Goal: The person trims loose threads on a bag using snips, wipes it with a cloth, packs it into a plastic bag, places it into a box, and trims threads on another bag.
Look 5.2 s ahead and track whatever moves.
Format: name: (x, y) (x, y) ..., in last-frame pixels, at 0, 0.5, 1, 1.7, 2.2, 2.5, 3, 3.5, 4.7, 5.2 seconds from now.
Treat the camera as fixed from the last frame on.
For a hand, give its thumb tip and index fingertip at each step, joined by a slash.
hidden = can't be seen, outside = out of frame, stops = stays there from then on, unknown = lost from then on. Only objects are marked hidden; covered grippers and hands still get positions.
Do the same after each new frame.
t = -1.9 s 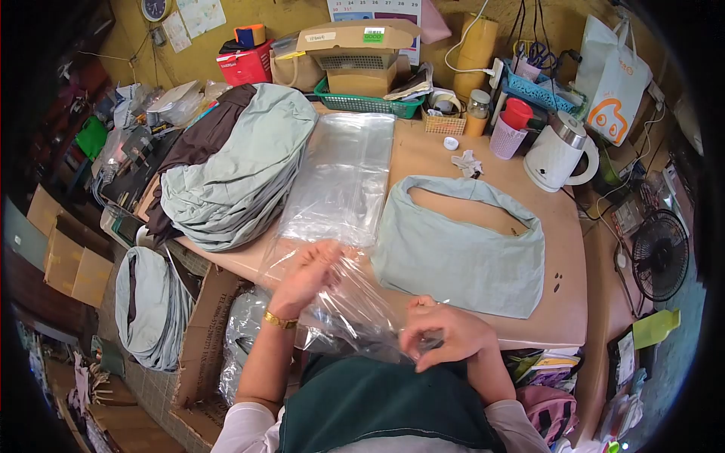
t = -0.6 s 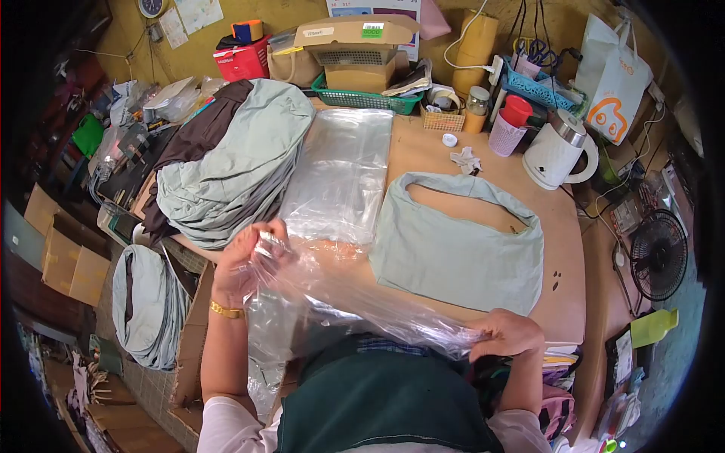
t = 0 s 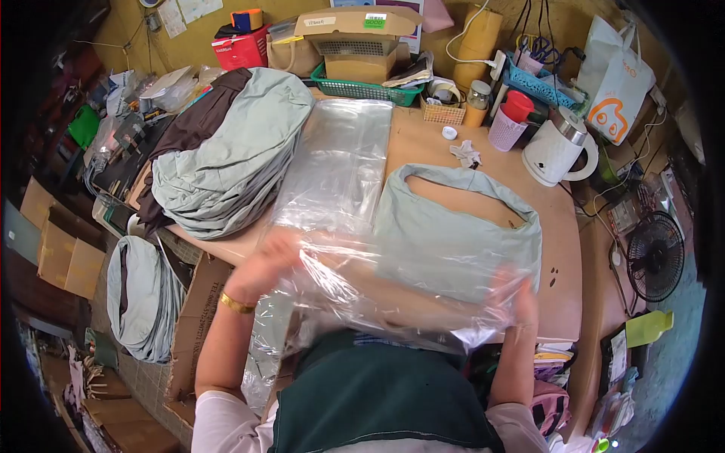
clear plastic bag: (391, 292) (381, 300) (408, 288) (407, 287) (406, 277) (391, 300) (341, 66) (373, 184) (343, 243) (371, 186)
pale green fabric shoulder bag: (457, 247) (457, 247) (457, 247) (457, 247) (457, 247) (457, 247) (457, 247) (466, 257) (452, 290) (519, 254)
left hand: (303, 262)/(311, 261) (294, 248)/(303, 253) (313, 263)/(316, 265) (306, 256)/(321, 255) (291, 258)/(319, 264) (289, 293)/(296, 290) (291, 204)/(291, 173) (430, 266)/(416, 245) (256, 250)/(254, 278) (309, 206)/(324, 185)
right hand: (517, 274)/(507, 275) (496, 280)/(481, 281) (504, 261)/(492, 268) (527, 260)/(500, 262) (499, 275)/(485, 275) (500, 327)/(484, 315) (478, 216)/(481, 187) (482, 285)/(502, 256) (453, 262)/(456, 252) (557, 268)/(559, 263)

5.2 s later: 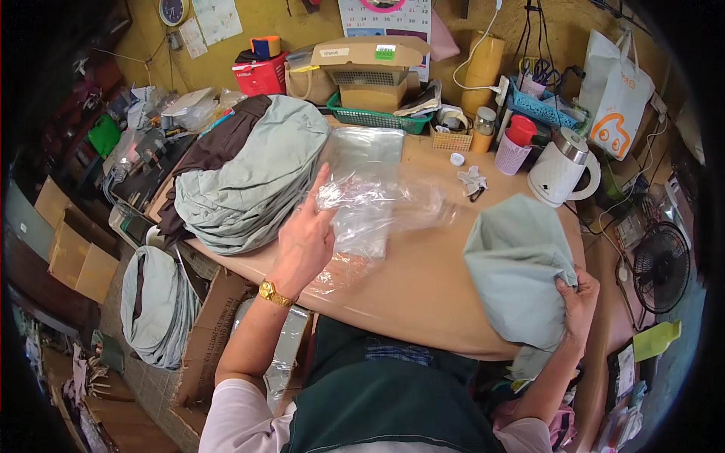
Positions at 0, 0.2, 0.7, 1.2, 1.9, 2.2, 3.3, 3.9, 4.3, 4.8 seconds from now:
clear plastic bag: (379, 210) (368, 205) (364, 192) (342, 189) (461, 175) (391, 208) (437, 184) (454, 241) (443, 249) (399, 295)
pale green fabric shoulder bag: (519, 272) (480, 265) (387, 280) (366, 275) (480, 217) (408, 208) (484, 219) (466, 254) (451, 254) (415, 282)
left hand: (324, 227)/(338, 208) (319, 234)/(337, 198) (335, 253)/(365, 216) (329, 246)/(349, 224) (424, 287)/(456, 232) (398, 298)/(438, 271) (364, 241)/(354, 232) (434, 310)/(439, 284) (443, 348)/(453, 295) (460, 229)/(457, 196)
right hand: (554, 283)/(557, 278) (526, 277)/(526, 267) (395, 229)/(387, 222) (357, 204)/(353, 192) (507, 225)/(510, 197) (437, 208)/(434, 193) (524, 217)/(524, 205) (496, 235)/(497, 216) (429, 263)/(430, 239) (384, 270)/(390, 231)

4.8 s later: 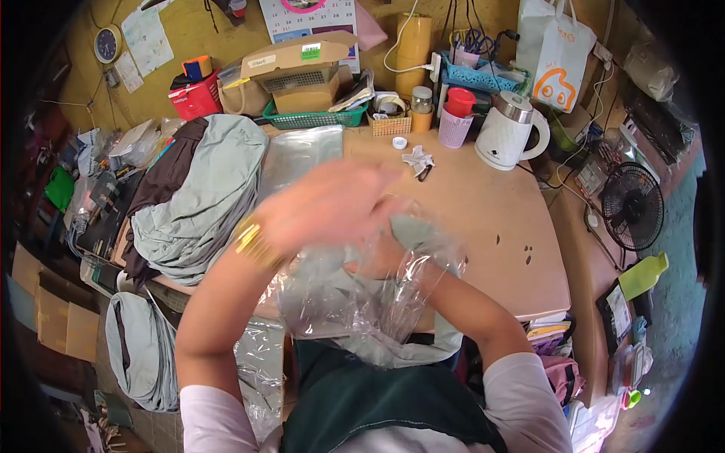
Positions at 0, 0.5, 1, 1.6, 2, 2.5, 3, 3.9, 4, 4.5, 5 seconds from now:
clear plastic bag: (362, 289) (397, 290) (478, 249) (459, 248) (456, 252) (447, 267) (443, 277) (438, 261) (438, 261) (354, 243) (333, 215)
pale green fabric shoulder bag: (379, 272) (385, 267) (479, 233) (464, 226) (457, 229) (450, 250) (437, 263) (422, 237) (423, 236) (337, 207) (291, 221)
left hand: (401, 210)/(394, 179) (485, 229)/(480, 235) (446, 273)/(427, 220) (419, 313)/(386, 258) (416, 311)/(418, 295) (395, 325)/(399, 311) (376, 318)/(378, 325) (360, 220)/(355, 220) (359, 220)/(357, 220) (267, 205)/(271, 208) (227, 247)/(235, 241)
right hand: (346, 266)/(344, 227) (362, 260)/(352, 225) (440, 236)/(447, 204) (395, 227)/(400, 197) (381, 222)/(393, 190) (373, 280)/(377, 231) (437, 251)/(454, 217) (427, 221)/(445, 190) (427, 220)/(445, 190) (413, 331)/(381, 297) (448, 147)/(434, 153)

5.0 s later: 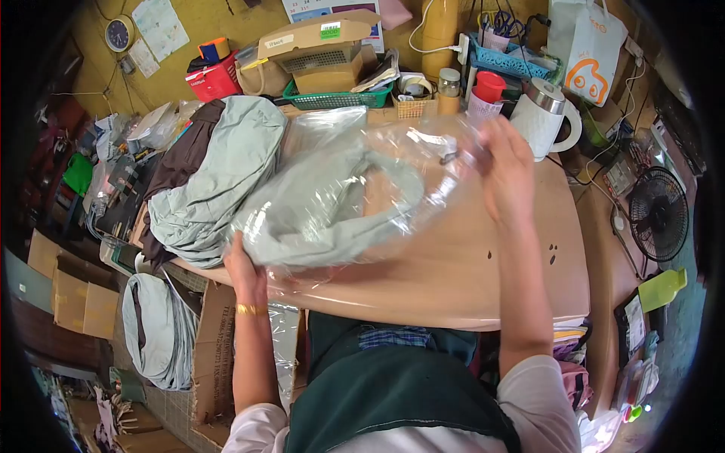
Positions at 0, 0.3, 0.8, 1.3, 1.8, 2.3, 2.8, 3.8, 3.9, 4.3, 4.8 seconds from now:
clear plastic bag: (351, 204) (393, 239) (407, 252) (408, 250) (406, 244) (390, 244) (403, 212) (354, 250) (356, 236) (352, 228) (346, 229)
pale green fabric shoulder bag: (306, 210) (317, 240) (330, 247) (339, 250) (340, 240) (338, 247) (321, 260) (292, 259) (295, 258) (294, 251) (283, 266)
left hand: (242, 232)/(250, 226) (279, 303)/(272, 291) (343, 258)/(326, 228) (344, 202)/(332, 181) (308, 154)/(298, 148) (345, 199)/(328, 177) (316, 229)/(294, 210) (403, 201)/(402, 182) (346, 180)/(339, 170) (258, 161)/(243, 150) (186, 94)/(204, 102)
right hand: (476, 137)/(461, 143) (536, 248)/(530, 255) (573, 267)/(580, 259) (458, 192)/(475, 172) (504, 191)/(508, 192) (498, 222)/(506, 222) outside (482, 192)/(472, 198) (503, 212)/(496, 209) (531, 202)/(528, 196) (548, 170)/(541, 176)

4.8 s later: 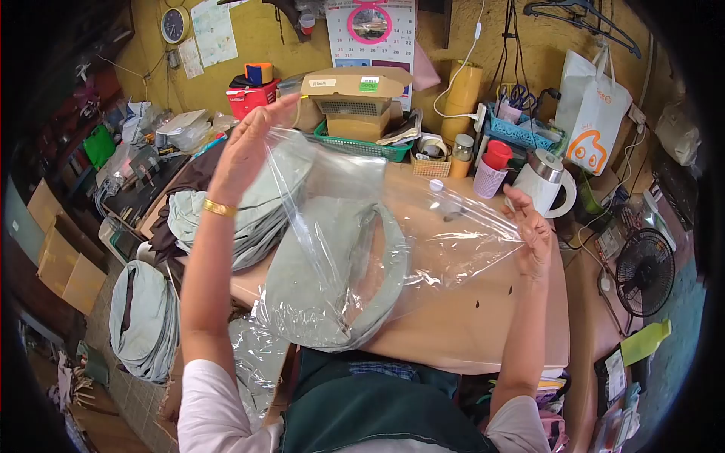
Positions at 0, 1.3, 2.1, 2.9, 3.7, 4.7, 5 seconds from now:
clear plastic bag: (368, 251) (345, 273) (346, 271) (339, 273) stops
left hand: (260, 112)/(272, 124) (393, 262)/(411, 248) (402, 275)/(397, 273) (405, 286)/(403, 270) (390, 264)/(399, 264) (403, 296)/(404, 287) (403, 296)/(406, 286)
right hand: (530, 225)/(526, 231) (429, 227)/(406, 229) (433, 238)/(436, 216) (416, 259)/(415, 257) (430, 269)/(425, 277) (405, 277)/(411, 274) (407, 279)/(408, 275)

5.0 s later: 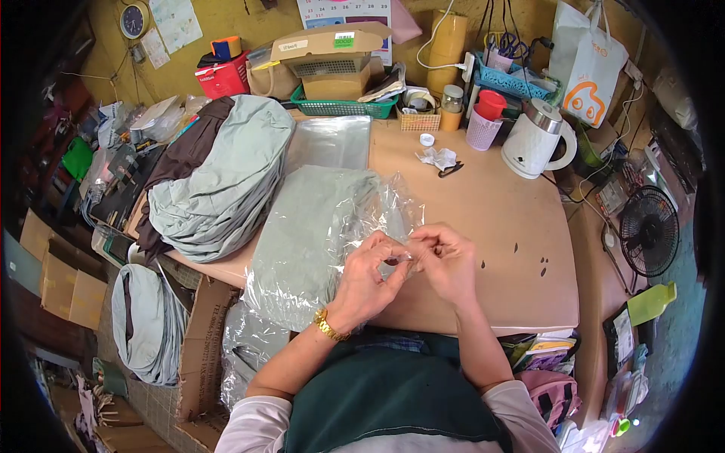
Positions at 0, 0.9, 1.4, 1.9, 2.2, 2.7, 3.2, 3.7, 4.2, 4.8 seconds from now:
clear plastic bag: (331, 247) (332, 246) (342, 246) (333, 150) (422, 254) (422, 250) (402, 237) (410, 241) (410, 244) (427, 235)
pale green fabric shoulder bag: (298, 242) (298, 242) (298, 242) (365, 185) (485, 253) (494, 243) (495, 242) (494, 240) (482, 244) (477, 242)
left hand: (405, 267)/(406, 255) (417, 269)/(421, 247) (408, 245)/(399, 229) (278, 11)/outside (289, 219)/(301, 224) (354, 218)/(356, 227) (254, 193)/(248, 190) (333, 253)/(336, 234) (394, 246)/(389, 213) (361, 232)/(346, 206)
right hand: (406, 247)/(408, 242) (423, 244)/(420, 254) (443, 231)/(438, 233) (451, 230)/(437, 212) (505, 232)/(514, 208) (452, 199)/(460, 201) (462, 195)/(468, 199) (462, 195)/(468, 199) (452, 203)/(458, 190) (459, 245)/(472, 223)

